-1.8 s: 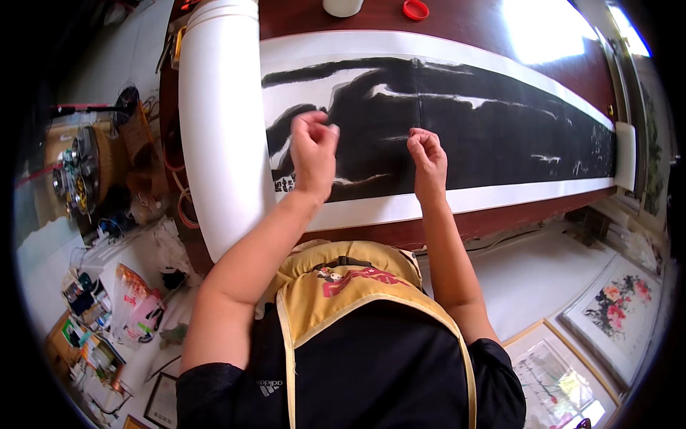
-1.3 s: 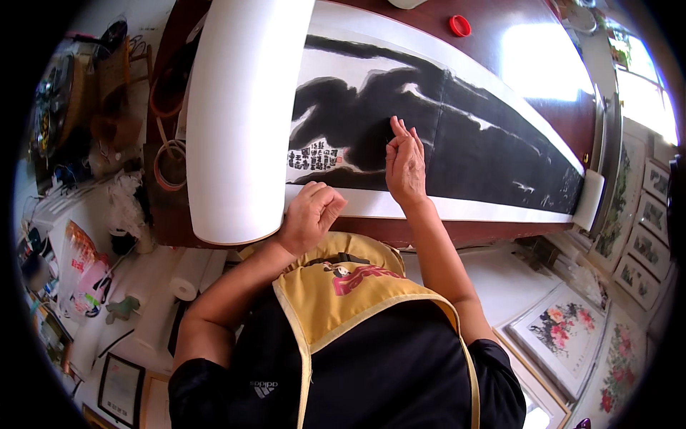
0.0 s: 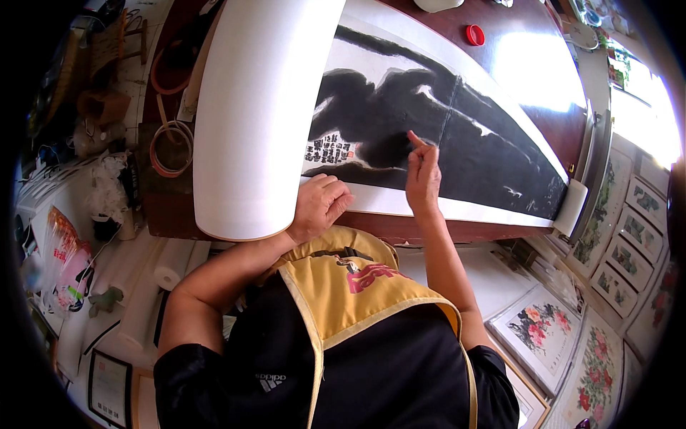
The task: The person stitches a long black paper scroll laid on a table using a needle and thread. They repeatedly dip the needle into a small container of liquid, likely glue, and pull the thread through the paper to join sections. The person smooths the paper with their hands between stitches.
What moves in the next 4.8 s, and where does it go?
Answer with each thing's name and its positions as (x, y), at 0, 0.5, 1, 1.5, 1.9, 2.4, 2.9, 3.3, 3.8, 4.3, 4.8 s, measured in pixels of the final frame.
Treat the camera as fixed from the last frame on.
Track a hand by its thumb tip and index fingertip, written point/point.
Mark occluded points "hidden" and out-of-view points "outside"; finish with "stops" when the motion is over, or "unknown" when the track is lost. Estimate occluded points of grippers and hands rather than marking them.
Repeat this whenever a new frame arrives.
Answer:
thin metal needle: hidden hidden hidden hidden hidden hidden hidden hidden (393, 139) (394, 144) (401, 122)
right hand: (414, 153)/(418, 149) (405, 141)/(405, 126) (405, 142)/(408, 119) (400, 137)/(399, 116) (415, 136)/(418, 134) (399, 142)/(400, 118) (407, 140)/(406, 121) (404, 148)/(402, 122) (405, 143)/(403, 123) (403, 146)/(404, 142) (402, 134)/(406, 134)

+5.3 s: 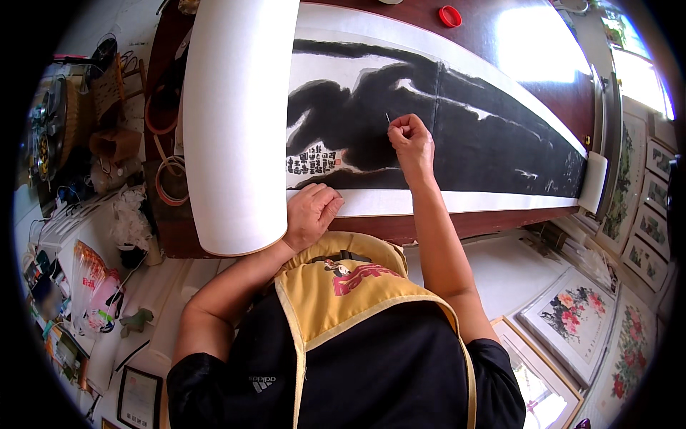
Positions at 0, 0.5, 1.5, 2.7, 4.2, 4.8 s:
thin metal needle: (388, 119) (385, 122) (444, 167) (433, 175) (439, 185) (438, 177)
left hand: (341, 200)/(335, 202) (341, 200)/(334, 202) (385, 145)/(373, 104) (375, 194)/(380, 157) (408, 160)/(397, 119) (360, 131)/(367, 111)
right hand: (391, 128)/(392, 130) (389, 131)/(390, 132) (441, 172)/(443, 174) (432, 181)/(434, 182) (435, 191)/(437, 192) (435, 182)/(436, 183)

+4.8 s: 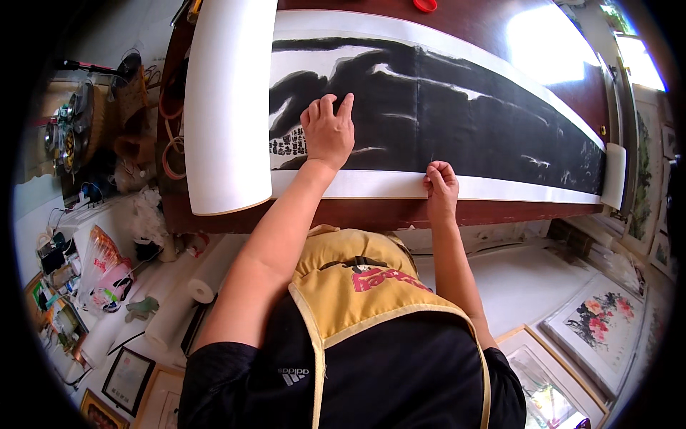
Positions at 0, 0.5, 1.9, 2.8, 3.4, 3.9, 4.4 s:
thin metal needle: (433, 160) (428, 159) (355, 106) (360, 105) (367, 101) (367, 102) (377, 101)
left hand: (346, 116)/(350, 96) (336, 104)/(325, 96) (339, 105)/(323, 98) (343, 103)/(323, 98) (345, 101)/(322, 96) stops
right hand: (430, 166)/(431, 166) (426, 164)/(428, 165) (360, 115)/(362, 113) (364, 112)/(364, 112) (371, 107)/(369, 111) (371, 108)/(369, 111) (379, 107)/(378, 108)

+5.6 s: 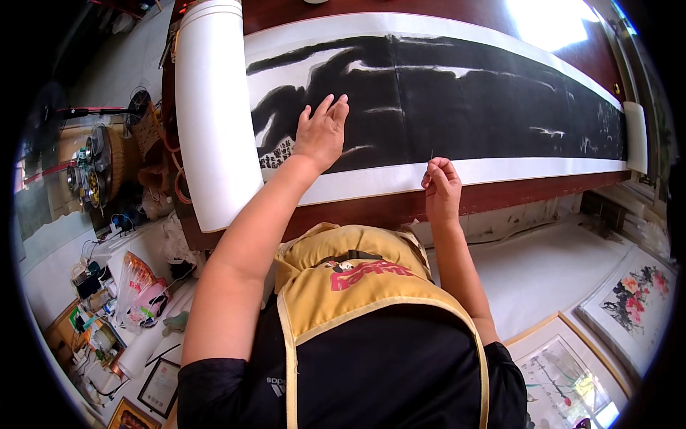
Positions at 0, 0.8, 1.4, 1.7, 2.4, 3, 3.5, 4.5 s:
thin metal needle: (432, 156) (413, 136) (364, 108) stops
left hand: (332, 120)/(343, 99) (291, 95)/(285, 88) (317, 82)/(311, 71) stops
right hand: (431, 164)/(433, 165) (415, 142)/(415, 142) (367, 115)/(371, 117) (369, 116)/(372, 117) (367, 116)/(371, 118) stops

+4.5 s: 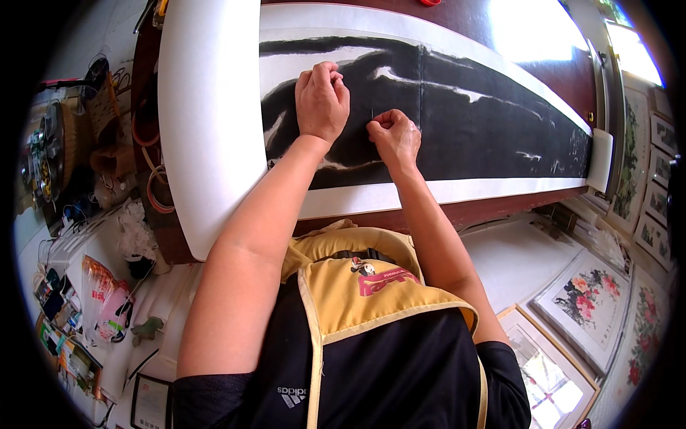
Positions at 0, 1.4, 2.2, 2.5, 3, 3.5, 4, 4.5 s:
thin metal needle: (372, 115) hidden hidden outside outside outside (372, 120) (370, 118)
right hand: (373, 124)/(377, 125) (420, 44)/(426, 43) outside outside outside outside (379, 124)/(379, 124) (376, 127)/(377, 127)

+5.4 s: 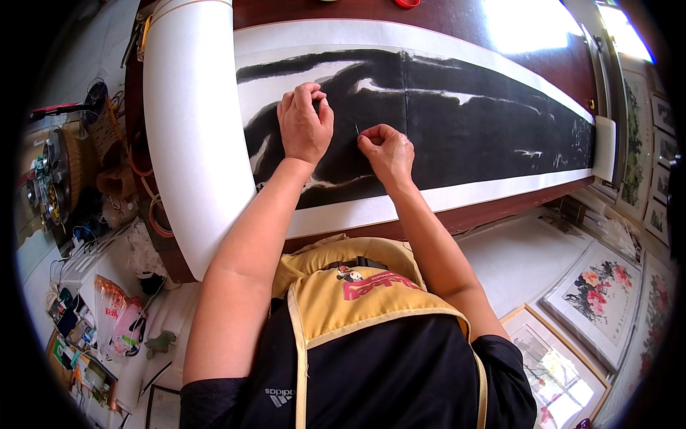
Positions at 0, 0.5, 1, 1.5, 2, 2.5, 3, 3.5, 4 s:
thin metal needle: (357, 130) (356, 128) (359, 135) (358, 130) (355, 128) (357, 129) (356, 127) (371, 138) (356, 130)

